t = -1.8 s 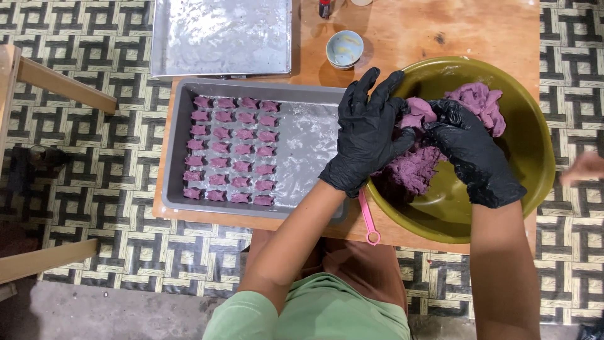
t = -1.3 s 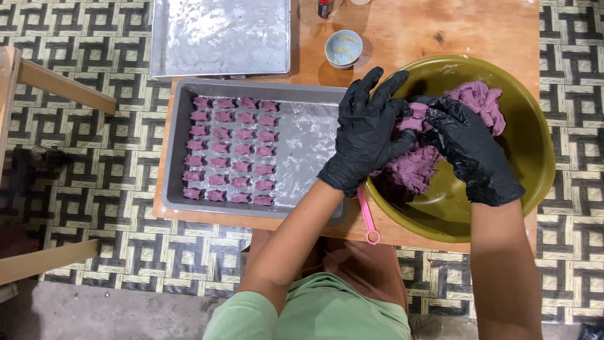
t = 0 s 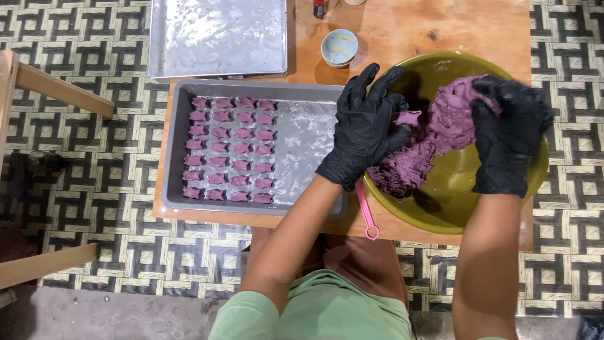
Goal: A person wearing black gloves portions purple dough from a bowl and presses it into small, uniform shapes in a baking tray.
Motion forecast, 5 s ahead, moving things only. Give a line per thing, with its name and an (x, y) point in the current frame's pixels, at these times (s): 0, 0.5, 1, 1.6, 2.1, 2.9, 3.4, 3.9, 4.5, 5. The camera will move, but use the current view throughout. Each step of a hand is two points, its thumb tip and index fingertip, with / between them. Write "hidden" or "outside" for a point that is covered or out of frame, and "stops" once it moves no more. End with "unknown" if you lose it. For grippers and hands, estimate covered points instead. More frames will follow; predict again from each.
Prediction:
left hand: (408, 129)/(399, 103) (408, 128)/(398, 104) (408, 126)/(403, 102) (403, 130)/(408, 103) (404, 133)/(406, 109) (403, 133)/(408, 110) (406, 128)/(402, 103) (405, 122)/(410, 85) (407, 126)/(403, 100) (404, 129)/(401, 107)
right hand: (483, 98)/(478, 81) (418, 109)/(409, 98) (402, 121)/(398, 104) (402, 123)/(401, 114) (398, 125)/(392, 119) (398, 124)/(393, 123) (408, 125)/(399, 107) (402, 121)/(391, 111) (408, 114)/(391, 107) (414, 116)/(392, 112)

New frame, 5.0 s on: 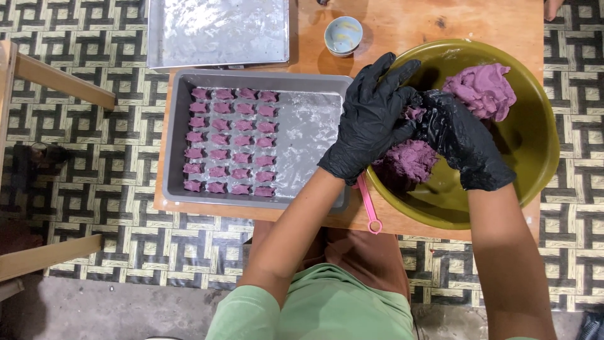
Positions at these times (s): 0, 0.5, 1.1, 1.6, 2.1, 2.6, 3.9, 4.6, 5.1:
small metal cookie cutter: (410, 112) (407, 106) (197, 163) (193, 164) (193, 162) (197, 159) stops
small shaped purple dough piece: (414, 112) (416, 106) (413, 102) (295, 105) (293, 102) stops
left hand: (411, 119)/(408, 96) (416, 119)/(411, 90) (205, 162)/(185, 151) (209, 160)/(188, 156) (210, 159)/(189, 153) (212, 157)/(193, 150) (212, 159)/(190, 152) (213, 159)/(194, 153) (210, 164)/(192, 150)
right hand: (421, 106)/(398, 101) (431, 106)/(410, 91) (405, 110)/(401, 92) (277, 114)/(281, 94) (279, 104)/(281, 92) (276, 102)/(274, 87) (286, 112)/(293, 91) (286, 111)/(289, 93) (436, 125)/(455, 97)

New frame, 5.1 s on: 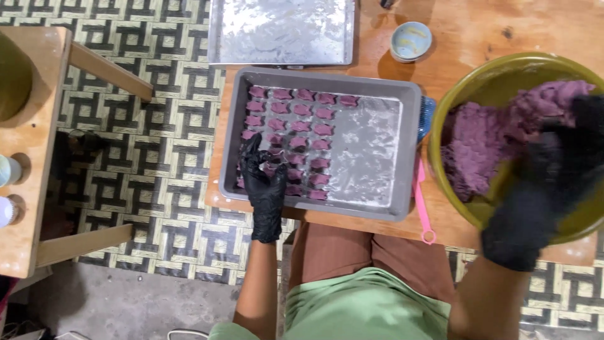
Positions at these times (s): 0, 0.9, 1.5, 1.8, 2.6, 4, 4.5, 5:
small metal cookie cutter: (272, 158) (405, 171) (406, 174) stops
handful of purple dough: hidden hidden hidden hidden hidden (476, 128) (504, 114) (501, 120)
left hand: (281, 160)/(266, 146) (409, 175)/(398, 160) (413, 178)/(403, 161) (413, 178)/(404, 162) (413, 179)/(405, 161) (417, 182)/(409, 165) (418, 183)/(410, 166) (414, 180)/(407, 164)
right hand: (550, 136)/(576, 108) (449, 150)/(447, 143) (465, 146)/(462, 126) (478, 137)/(477, 126) (439, 142)/(443, 132) (474, 124)/(471, 114) (514, 108)/(510, 103) (492, 113)/(492, 96)

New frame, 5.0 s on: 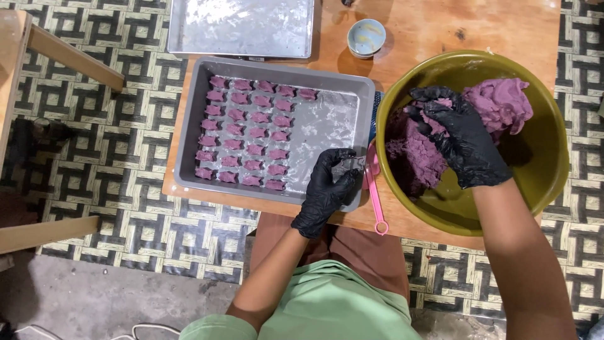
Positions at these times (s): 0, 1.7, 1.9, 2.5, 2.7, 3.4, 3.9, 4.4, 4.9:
handful of purple dough: (435, 113) (455, 94) (488, 102) (463, 89) (483, 95) (470, 95) (495, 113) (518, 118) (452, 154)
right hand: (426, 106)/(428, 90) (472, 90)/(468, 102) (520, 74)/(491, 90) (484, 82)/(467, 100) (497, 80)/(486, 83) (482, 95)/(482, 87) (518, 81)/(508, 81) (522, 123)/(511, 114) (451, 157)/(471, 145)

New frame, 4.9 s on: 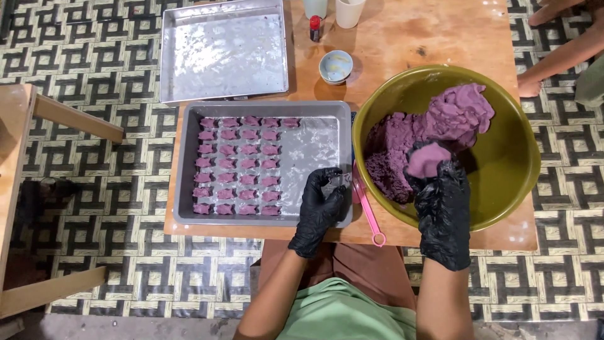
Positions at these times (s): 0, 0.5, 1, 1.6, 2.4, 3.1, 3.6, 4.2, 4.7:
small metal cookie cutter: (338, 182) (337, 185) (337, 184) (337, 185) (337, 186) (336, 178) (405, 167) stops
handful of purple dough: (428, 160) (432, 161) (421, 165) (414, 164) (426, 165) (411, 162) (412, 160) stops
left hand: (341, 186)/(335, 172) (343, 187)/(336, 172) (342, 187)/(334, 171) (343, 187)/(335, 171) (340, 190)/(334, 173) (346, 183)/(334, 169) (415, 175)/(400, 144) (415, 176)/(405, 151) (412, 171)/(406, 152)
right hand: (427, 163)/(443, 149) (416, 161)/(430, 147) (421, 162)/(414, 167) (420, 158)/(426, 153) (409, 172)/(416, 158) (435, 166)/(430, 150) (411, 172)/(435, 162) (413, 171)/(437, 160) (414, 166)/(425, 152)

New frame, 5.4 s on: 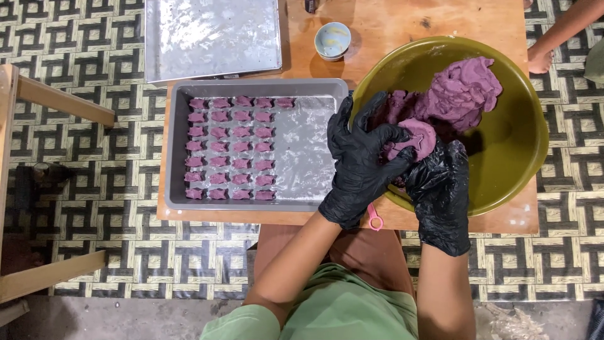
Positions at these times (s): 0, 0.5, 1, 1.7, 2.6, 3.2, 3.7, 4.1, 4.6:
small metal cookie cutter: (406, 144) (404, 143) (402, 145) (402, 145) (402, 140) (402, 137) (402, 137) (403, 130) (369, 134)
handful of purple dough: (414, 140) (414, 140) (413, 141) (417, 139) (416, 136) (414, 133) (415, 132) (420, 129) (466, 143)
left hand: (413, 152)/(404, 135) (412, 152)/(405, 138) (411, 152)/(403, 139) (407, 156)/(406, 133) (399, 151)/(404, 116) (403, 149)/(401, 116) (406, 148)/(408, 120) (408, 143)/(406, 107) (365, 143)/(368, 117)
right hand: (463, 137)/(424, 116) (461, 142)/(420, 119) (466, 139)/(424, 120) (417, 147)/(426, 133) (401, 149)/(411, 122) (408, 147)/(412, 119) (412, 140)/(419, 118) (426, 139)/(435, 122) (486, 142)/(480, 130)

